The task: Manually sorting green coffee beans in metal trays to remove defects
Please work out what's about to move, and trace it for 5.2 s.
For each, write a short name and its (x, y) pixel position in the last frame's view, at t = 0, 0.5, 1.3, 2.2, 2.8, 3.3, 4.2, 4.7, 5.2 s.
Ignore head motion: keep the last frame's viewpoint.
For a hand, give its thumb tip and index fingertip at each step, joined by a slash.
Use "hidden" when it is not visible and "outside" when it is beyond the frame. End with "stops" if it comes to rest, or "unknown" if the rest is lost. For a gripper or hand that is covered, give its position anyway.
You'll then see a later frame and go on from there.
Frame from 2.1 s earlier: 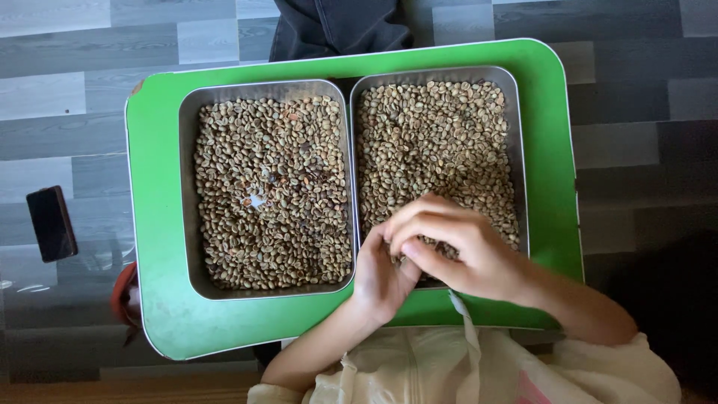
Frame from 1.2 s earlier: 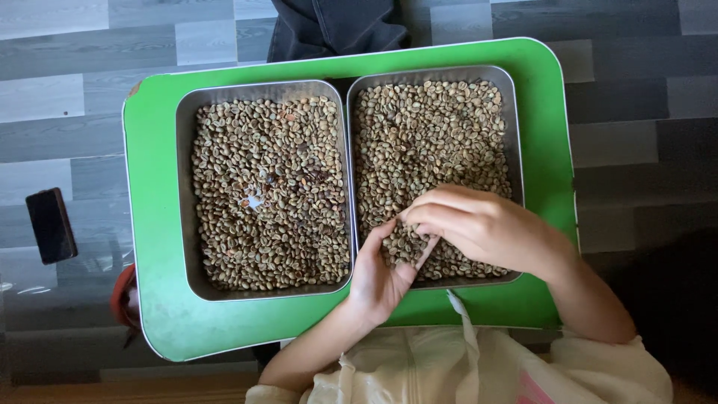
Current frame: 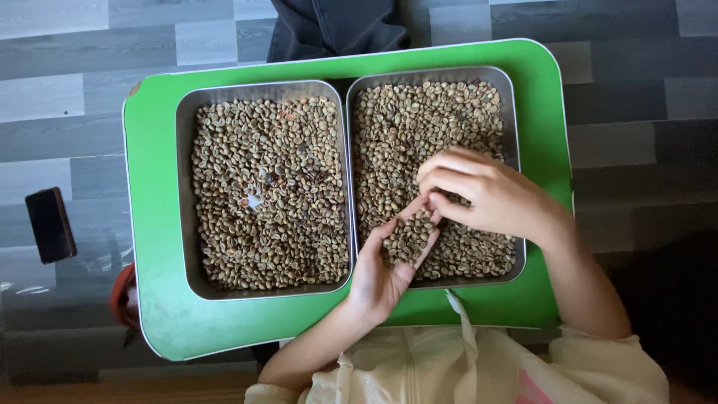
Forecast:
handful of green coffee beans: (407, 238) (408, 239) (403, 238) (398, 246) (397, 243) (396, 246) (396, 245) (385, 249) (384, 243)
left hand: (394, 220)/(421, 200) (395, 220)/(424, 202) (390, 223)/(411, 210) (387, 214)/(408, 214) (381, 222)/(406, 210) (383, 223)/(398, 219) (380, 227)/(407, 212) (380, 227)/(401, 215) (383, 218)/(399, 217)
right hand: (427, 202)/(423, 194) (432, 204)/(422, 196) (423, 211)/(416, 205) (402, 267)/(385, 250) (422, 238)/(410, 220) (417, 233)/(401, 225) (412, 236)/(409, 218) (404, 248)/(393, 240) (391, 269)/(375, 261)

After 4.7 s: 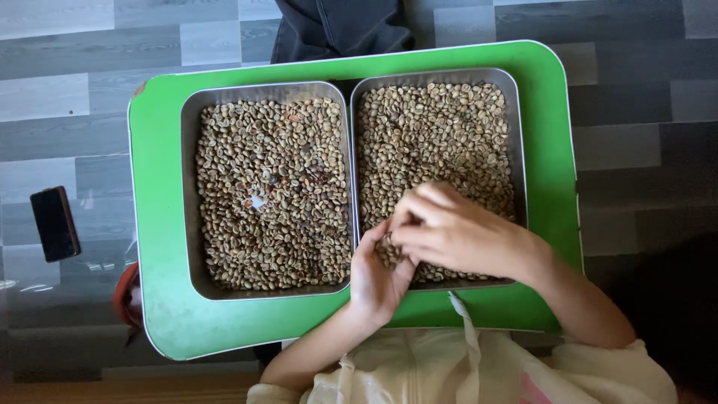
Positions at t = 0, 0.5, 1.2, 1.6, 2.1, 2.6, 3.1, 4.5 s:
handful of green coffee beans: hidden hidden hidden hidden hidden hidden (456, 181) (408, 244)
left hand: (384, 227)/(405, 215) (387, 218)/(403, 217) (383, 217)/(409, 204) (382, 218)/(414, 196) (394, 228)/(434, 198) (376, 224)/(415, 207) (385, 221)/(416, 190) (389, 227)/(409, 226)
right hand: (409, 248)/(398, 241) (395, 269)/(379, 261) (393, 253)/(377, 252) (443, 196)/(429, 187) (418, 180)/(415, 154) (425, 193)/(407, 164) (447, 150)/(446, 188) (434, 234)/(426, 255)

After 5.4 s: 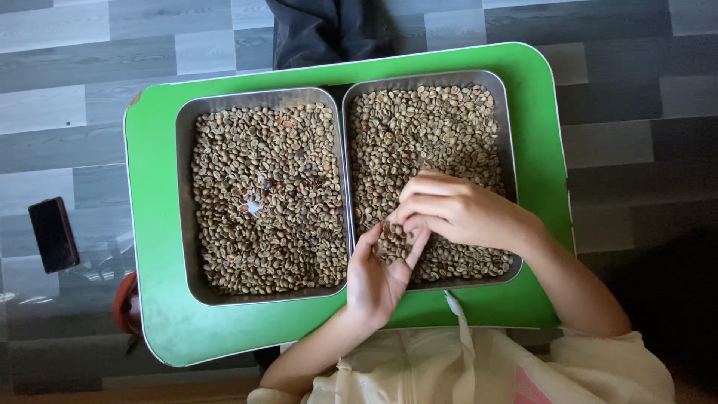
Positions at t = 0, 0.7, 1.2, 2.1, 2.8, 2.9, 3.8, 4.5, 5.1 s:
left hand: (379, 225)/(398, 215) (379, 228)/(405, 213) (378, 225)/(398, 215) (380, 228)/(406, 212) (382, 224)/(411, 201) (381, 225)/(412, 202) (379, 227)/(411, 206) (377, 226)/(409, 201) (375, 234)/(406, 227)
right hand: (403, 230)/(403, 226) (416, 222)/(411, 217) (409, 239)/(397, 223) (415, 218)/(409, 210) (414, 204)/(408, 195) (415, 200)/(411, 194) (419, 218)/(412, 214) (421, 227)/(420, 218) (360, 241)/(361, 233)

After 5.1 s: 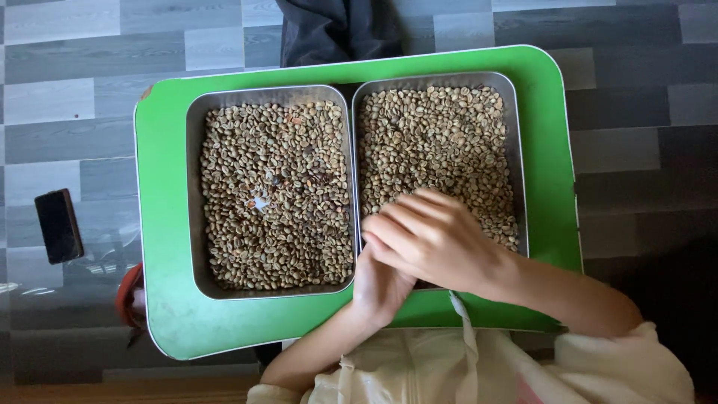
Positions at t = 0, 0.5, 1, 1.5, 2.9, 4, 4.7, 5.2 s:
handful of green coffee beans: (399, 242) (399, 243) (400, 239) (396, 237) (410, 232) hidden hidden hidden
left hand: (380, 233)/(411, 226) (388, 224)/(404, 218) (387, 221)/(403, 218) (382, 226)/(397, 222) (384, 228)/(410, 214) (393, 247)/(406, 189) (376, 231)/(374, 181) (385, 232)/(389, 185)
right hand: (367, 238)/(368, 230) (395, 218)/(388, 205) (415, 232)/(409, 224) (401, 245)/(398, 224) (409, 249)/(404, 224) (441, 215)/(430, 187) (407, 263)/(408, 186) (418, 228)/(412, 196)

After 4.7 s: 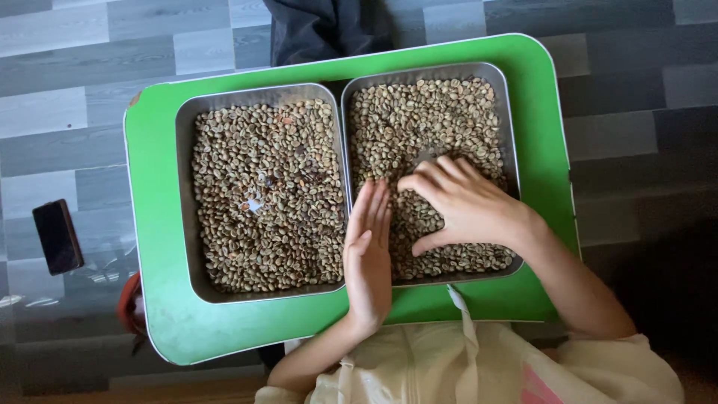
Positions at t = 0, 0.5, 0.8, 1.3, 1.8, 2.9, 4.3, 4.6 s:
handful of green coffee beans: (420, 215) (423, 206) (442, 197) (476, 200) (451, 224) (414, 246) (409, 235) (411, 237)
left hand: (372, 231)/(368, 180) (381, 231)/(384, 183) (385, 226)/(399, 184) (398, 224)/(431, 194) (409, 224)/(433, 215) (395, 221)/(407, 226) (391, 215)/(416, 209) (392, 222)/(414, 214)
right hand: (405, 261)/(404, 183) (416, 225)/(408, 193) (418, 202)/(421, 195) (471, 165)/(456, 188) (445, 183)/(430, 211) (417, 222)/(410, 248) (430, 239)/(416, 230) (425, 231)/(418, 221)

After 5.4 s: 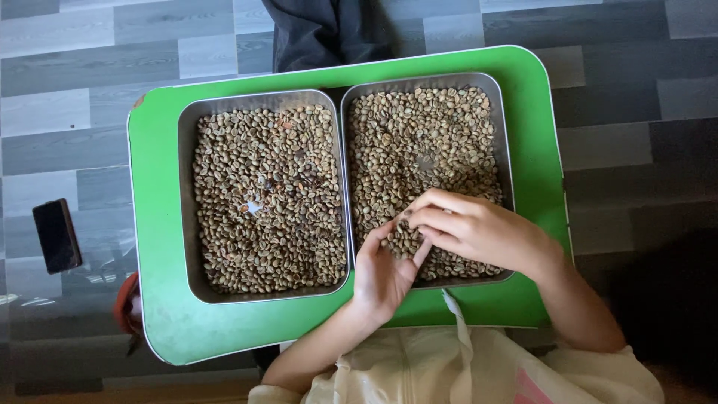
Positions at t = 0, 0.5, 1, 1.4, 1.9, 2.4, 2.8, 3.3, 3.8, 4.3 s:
left hand: (386, 222)/(403, 216) (388, 222)/(412, 214) (384, 221)/(400, 220) (389, 222)/(401, 221) (386, 222)/(406, 216) (389, 225)/(404, 217) (390, 221)/(403, 217) (390, 222)/(420, 199) (390, 223)/(410, 220) (396, 239)/(410, 191)
right hand: (419, 235)/(414, 229) (412, 260)/(399, 237) (414, 232)/(405, 223) (417, 242)/(398, 239) (416, 245)/(401, 229) (416, 244)/(398, 234) (414, 241)/(402, 233) (457, 206)/(446, 195) (442, 240)/(437, 199) (446, 263)/(429, 219)

